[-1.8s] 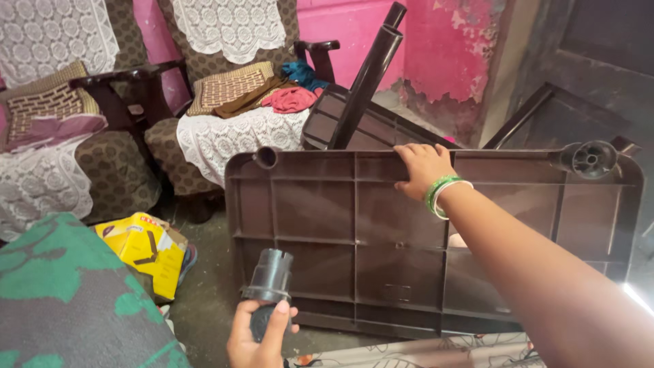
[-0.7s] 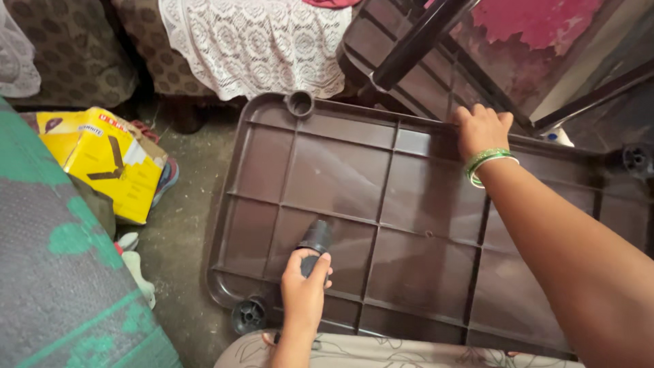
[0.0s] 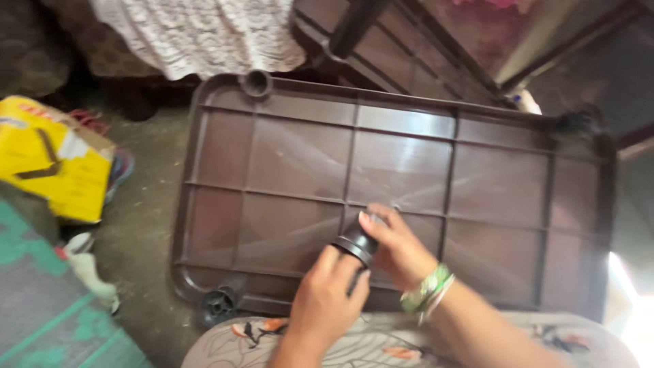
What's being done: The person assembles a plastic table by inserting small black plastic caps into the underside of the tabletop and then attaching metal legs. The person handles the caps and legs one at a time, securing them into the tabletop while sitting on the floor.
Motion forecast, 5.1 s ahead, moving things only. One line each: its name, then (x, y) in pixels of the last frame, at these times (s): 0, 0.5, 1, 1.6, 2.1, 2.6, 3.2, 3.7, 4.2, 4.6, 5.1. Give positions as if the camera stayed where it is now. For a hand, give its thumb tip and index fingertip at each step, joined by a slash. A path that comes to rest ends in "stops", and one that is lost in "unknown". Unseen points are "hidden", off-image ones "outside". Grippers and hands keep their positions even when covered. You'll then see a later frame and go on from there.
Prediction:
black plastic cap: (359, 240) (459, 290) (467, 283) (473, 295) (483, 264) (497, 279) (468, 263) (452, 258) (451, 264) (447, 273) outside
black caster wheel: (348, 272) (457, 334) (448, 324) (481, 350) (463, 292) (515, 317) (472, 302) (446, 293) (450, 309) (434, 317) hidden
left hand: (366, 278)/(360, 256) (481, 332)/(466, 313) (476, 325)/(462, 320) (496, 346)/(483, 315) (473, 320)/(480, 298) (520, 348)/(508, 301) (452, 306)/(442, 285) (463, 296)/(421, 275) (430, 278)/(450, 301) (454, 312)/(433, 305) outside
right hand: (368, 220)/(368, 219) (454, 266)/(448, 270) (478, 265)/(466, 264) (466, 268)/(462, 269) (525, 251)/(494, 241) (504, 253)/(493, 241) (458, 258)/(457, 258) (443, 263)/(437, 259) (447, 272)/(437, 229) (451, 269)/(438, 231) outside/(448, 313)

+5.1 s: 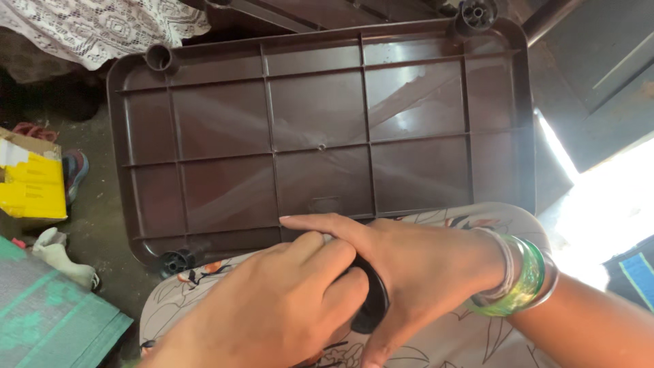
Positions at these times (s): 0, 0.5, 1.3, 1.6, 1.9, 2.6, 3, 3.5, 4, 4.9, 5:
black plastic cap: (370, 294) outside (305, 336) (284, 354) outside outside outside outside hidden hidden hidden
black plastic cap: (173, 264) (173, 264) (173, 264) (173, 264) (173, 264) (173, 264) (173, 264) (173, 264) (173, 264) (199, 231) (187, 219)
left hand: (330, 314)/(331, 296) outside outside/(226, 342) outside/(213, 360) outside outside outside outside outside (208, 240)/(192, 222) (201, 218)/(178, 217)
right hand: outside/(298, 215) outside/(338, 321) outside/(272, 271) outside/(255, 287) outside/(224, 315) outside outside outside/(172, 338) (250, 239)/(233, 195) (218, 256)/(212, 213) (214, 253)/(214, 211)

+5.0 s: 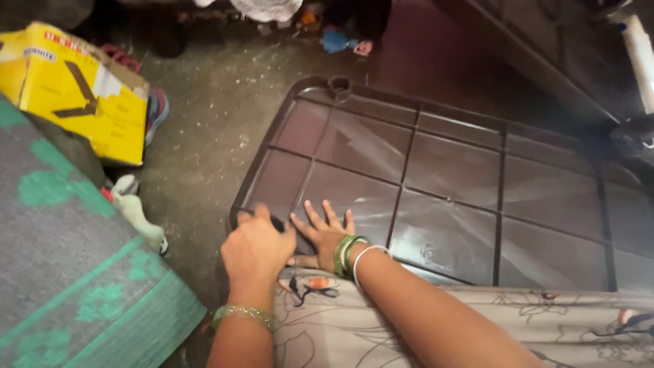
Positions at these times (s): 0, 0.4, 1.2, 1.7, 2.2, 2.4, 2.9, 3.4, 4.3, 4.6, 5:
black plastic cap: (274, 223) (239, 222) (271, 166) (397, 198) (493, 365) outside outside (450, 331) (442, 254) (454, 264) (511, 300)
left hand: (290, 226)/(263, 217) (222, 207)/(232, 211) (298, 156)/(258, 164) (425, 209)/(383, 179) (487, 345)/(455, 310) outside/(547, 367) outside/(616, 366) (461, 321)/(437, 296) (441, 261)/(431, 246) (452, 271)/(438, 257) (505, 312)/(498, 280)
right hand: (289, 268)/(293, 217) (290, 272)/(295, 215) (421, 224)/(430, 198) (578, 269)/(568, 237) outside/(625, 313) outside/(603, 348) outside outside outside outside outside

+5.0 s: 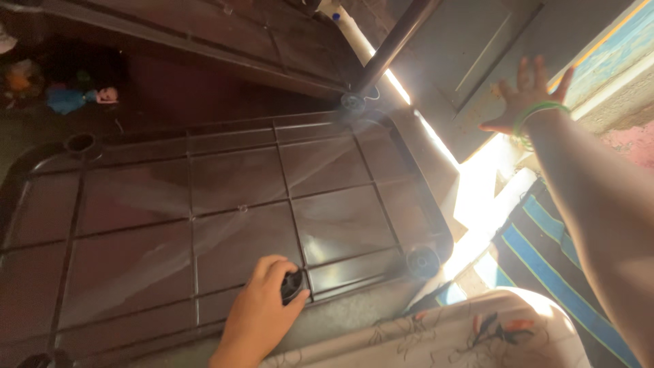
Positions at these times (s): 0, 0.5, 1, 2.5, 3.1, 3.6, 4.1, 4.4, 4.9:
black plastic cap: (292, 285) (329, 340) (323, 339) hidden hidden hidden hidden (357, 337) (357, 337)
black plastic cap: (422, 263) (422, 263) (422, 263) (422, 263) (425, 264) (428, 265) (429, 257) (406, 263) (362, 301)
left hand: (305, 294)/(293, 268) (337, 358)/(335, 316) (321, 361)/(330, 318) (419, 304)/(422, 260) (442, 284)/(432, 266) (418, 288)/(442, 267) (441, 264)/(415, 244) (409, 246)/(393, 261) (380, 325)/(355, 289)
right hand: (484, 127)/(501, 78) (400, 253)/(413, 218) (411, 224)/(438, 214) (434, 288)/(421, 234) (426, 286)/(401, 231) (425, 293)/(412, 219) (421, 293)/(410, 216) (419, 294)/(406, 217) (392, 269)/(380, 239)

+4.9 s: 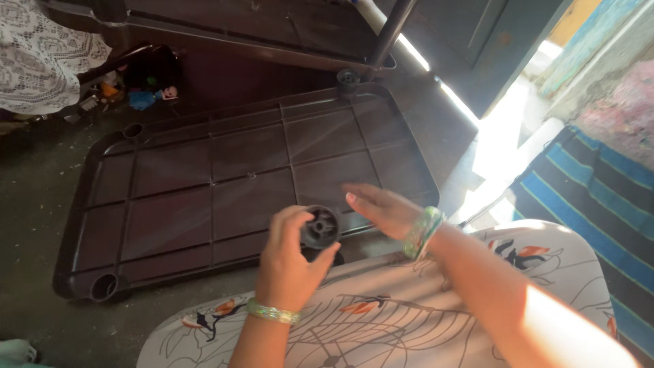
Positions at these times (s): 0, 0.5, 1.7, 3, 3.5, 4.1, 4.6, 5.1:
black plastic cap: (319, 228) (335, 232) (332, 233) (328, 227) (325, 235) (329, 224) stops
left hand: (335, 247)/(307, 215) (355, 264)/(343, 233) (314, 225)/(308, 217) (313, 234)/(310, 219) (313, 239)/(312, 234) (327, 239)/(324, 220) (327, 235)/(325, 237) (318, 247)/(326, 229)
right hand: (349, 203)/(348, 185) (334, 202)/(323, 212) (336, 205)/(331, 207) (331, 195)/(322, 207) (326, 201)/(319, 212) (332, 196)/(323, 203) (334, 200)/(325, 207) (337, 195)/(328, 203)

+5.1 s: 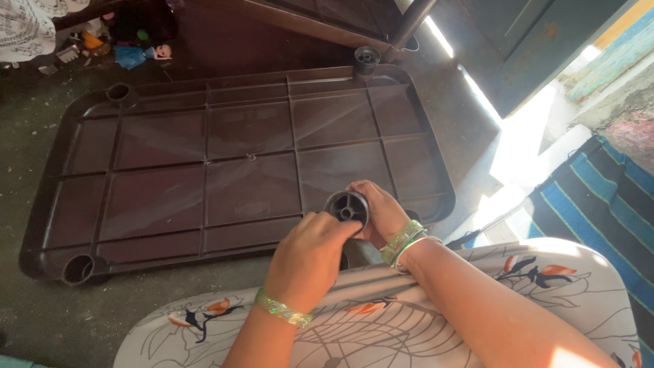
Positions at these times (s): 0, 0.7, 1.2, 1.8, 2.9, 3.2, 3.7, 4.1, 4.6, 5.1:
black plastic cap: (342, 262) (342, 262) (342, 262) (342, 262) (342, 262) (342, 262) (342, 262) (342, 262) (337, 269) (325, 282)
black plastic cap: (347, 212) (357, 203) (353, 210) (372, 196) (362, 188) (357, 192) (359, 195) (356, 193) (355, 248) (352, 268)
thin dark pin: hidden (339, 229) (337, 223) (347, 218) (197, 232) (170, 234) hidden hidden hidden hidden
left hand: (340, 239)/(351, 221) (329, 241)/(337, 232) (353, 228)/(339, 221) (341, 225)/(337, 219) (126, 288)/(79, 281) (174, 233)/(165, 224) (185, 231)/(183, 224) (137, 249)/(114, 242) (323, 278)/(318, 250) (313, 269)/(319, 255)
right hand: (358, 184)/(348, 191) (374, 175)/(361, 179) (370, 179)/(360, 182) (393, 172)/(381, 176) (376, 176)/(376, 172) (370, 180)/(370, 177) (366, 184)/(368, 181) (352, 197)/(367, 177) (356, 267)/(350, 234) (354, 278)/(346, 248)

